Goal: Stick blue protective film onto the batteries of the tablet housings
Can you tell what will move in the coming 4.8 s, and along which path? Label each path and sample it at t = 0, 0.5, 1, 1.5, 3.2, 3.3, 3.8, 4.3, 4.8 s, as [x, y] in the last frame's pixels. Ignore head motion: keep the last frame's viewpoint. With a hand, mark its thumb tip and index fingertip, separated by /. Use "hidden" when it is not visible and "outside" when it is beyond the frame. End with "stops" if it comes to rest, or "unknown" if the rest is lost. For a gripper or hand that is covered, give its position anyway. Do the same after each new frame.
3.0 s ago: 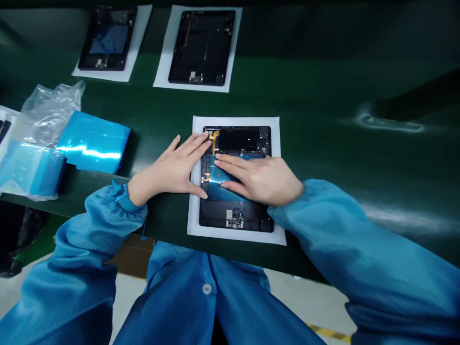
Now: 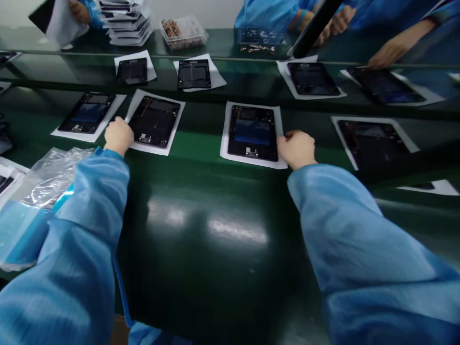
black tablet housing on white sheet: [153, 122] [162, 173] [211, 238] [217, 227] stops
blue protective film: hidden hidden [86, 201] [91, 202] hidden hidden outside [194, 313] [241, 232]
left hand: [135, 124]/[127, 121] [130, 189]/[124, 195] [127, 217]/[108, 205] [102, 209]/[96, 212] unknown

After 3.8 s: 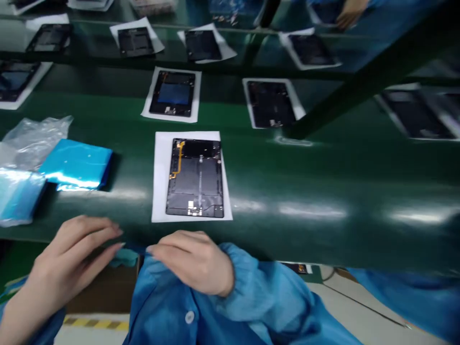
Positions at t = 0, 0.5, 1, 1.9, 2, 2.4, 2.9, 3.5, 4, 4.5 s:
black tablet housing on white sheet: [195, 177] [195, 177] [194, 181] [202, 184] stops
blue protective film: [133, 245] [172, 210] [208, 162] [205, 184] [206, 184] stops
left hand: [116, 244]/[127, 236] [148, 206]/[152, 201] [164, 193]/[162, 204] [174, 202]/[176, 201] stops
right hand: [155, 260]/[133, 262] [194, 209]/[187, 209] [226, 158]/[230, 171] [215, 180]/[223, 184] stops

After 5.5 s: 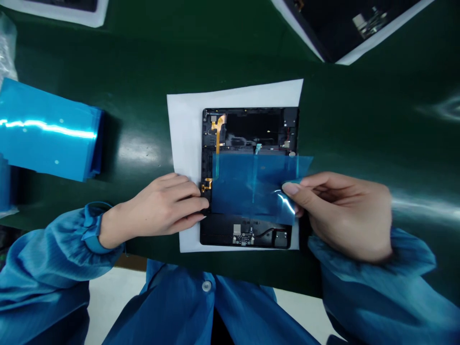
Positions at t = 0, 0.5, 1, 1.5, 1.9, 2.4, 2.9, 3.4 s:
blue protective film: [257, 187] [254, 185] [253, 185] [256, 183] [259, 188] [246, 184] stops
left hand: [202, 213]/[206, 206] [202, 213]/[207, 207] [203, 212]/[207, 207] [232, 189]/[240, 184] [232, 186]/[255, 161] [209, 210]/[210, 134] stops
right hand: [279, 186]/[287, 188] [278, 183]/[283, 188] [278, 182]/[284, 186] [280, 182]/[282, 173] [287, 195]/[274, 180] [218, 217]/[213, 178] [252, 224]/[245, 196] [267, 230]/[259, 208]

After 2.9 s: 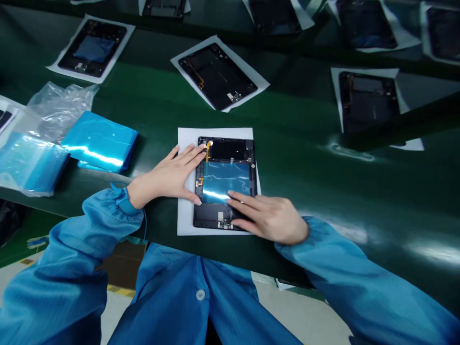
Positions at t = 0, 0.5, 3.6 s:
black tablet housing on white sheet: [218, 77] [218, 77] [165, 116]
left hand: [201, 202]/[204, 151] [201, 202]/[204, 151] [132, 127]/[131, 131]
right hand: [232, 213]/[227, 194] [243, 218]/[237, 202] [232, 125]/[200, 148]

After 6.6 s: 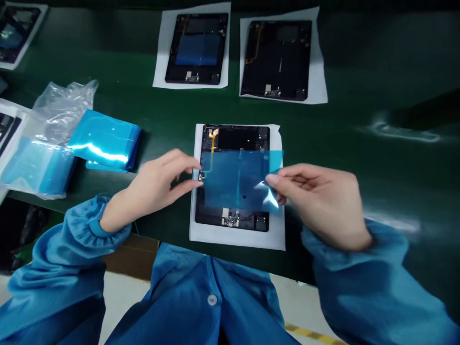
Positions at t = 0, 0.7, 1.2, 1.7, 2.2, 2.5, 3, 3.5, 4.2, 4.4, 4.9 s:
blue protective film: [241, 180] [248, 183] [250, 183] [250, 183] [246, 183] [244, 182] [242, 181] [243, 182] [239, 180] [238, 180] [237, 175]
left hand: [200, 186]/[202, 176] [203, 207]/[201, 198] [204, 206]/[201, 197] [204, 206]/[202, 197] [202, 207]/[200, 198] [203, 206]/[200, 198] [202, 207]/[200, 199] [202, 206]/[200, 198] [201, 207]/[200, 199] [204, 201]/[204, 194] [232, 181]/[250, 176]
right hand: [261, 178]/[266, 181] [262, 178]/[268, 179] [263, 180]/[268, 179] [263, 179]/[268, 178] [261, 180]/[266, 180] [259, 177]/[263, 179] [257, 175]/[262, 178] [257, 176]/[263, 180] [256, 175]/[262, 178] [259, 177]/[265, 169] [261, 175]/[255, 171]

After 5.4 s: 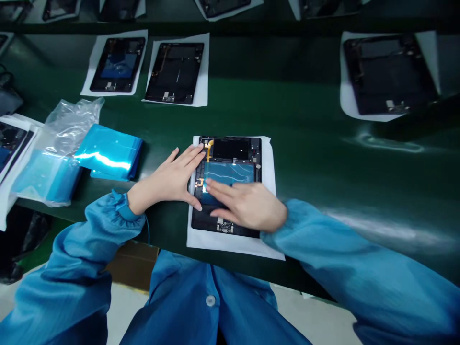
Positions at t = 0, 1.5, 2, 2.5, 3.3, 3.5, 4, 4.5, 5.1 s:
black tablet housing on white sheet: [227, 186] [232, 154] [241, 71] [208, 74] stops
black tablet housing on white sheet: [175, 73] [175, 73] [146, 74] [146, 77] [233, 184] [234, 179] stops
blue protective film: [229, 182] [232, 157] [241, 69] [206, 77] stops
blue protective film: hidden hidden hidden hidden [108, 156] [100, 174] [111, 268] [85, 279] [110, 284]
left hand: [204, 205]/[205, 152] [199, 73]/[195, 87] [144, 82]/[135, 79] [115, 83]/[117, 84] [116, 159]/[112, 165] [91, 207]/[94, 208] [118, 278]/[118, 280] [85, 283]/[81, 292] [108, 281]/[101, 270]
right hand: [211, 208]/[207, 185] [267, 147]/[262, 162] [264, 62]/[264, 72] [194, 90]/[175, 112] [263, 177]/[264, 177] [175, 246]/[175, 210] [116, 286]/[123, 280] [116, 229]/[125, 219] [128, 278]/[122, 279]

